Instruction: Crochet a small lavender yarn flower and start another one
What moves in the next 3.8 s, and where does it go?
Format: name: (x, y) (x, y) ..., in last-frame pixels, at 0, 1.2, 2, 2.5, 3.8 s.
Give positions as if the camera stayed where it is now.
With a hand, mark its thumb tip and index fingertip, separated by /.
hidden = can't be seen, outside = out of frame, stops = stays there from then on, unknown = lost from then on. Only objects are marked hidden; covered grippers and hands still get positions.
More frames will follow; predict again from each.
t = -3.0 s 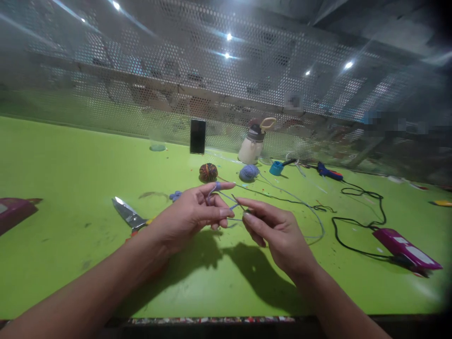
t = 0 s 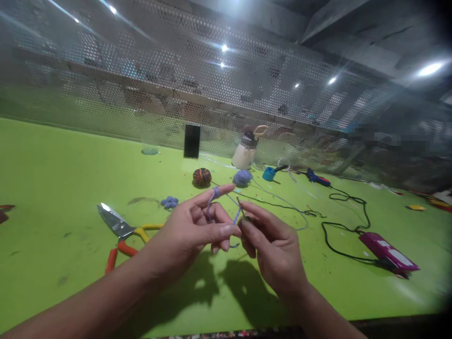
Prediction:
dark-handled crochet hook: (244, 217) (259, 230) (251, 228) (250, 229) (250, 232)
lavender yarn strand with starting stitches: (236, 218) (227, 220) stops
left hand: (240, 228)/(236, 186) (231, 219)/(235, 202) (226, 217)/(233, 210) (225, 217)/(232, 206) (230, 219)/(230, 205)
right hand: (245, 226)/(243, 204) (260, 235)/(235, 223) (261, 235)/(232, 222) (260, 234)/(233, 222) (251, 237)/(229, 221)

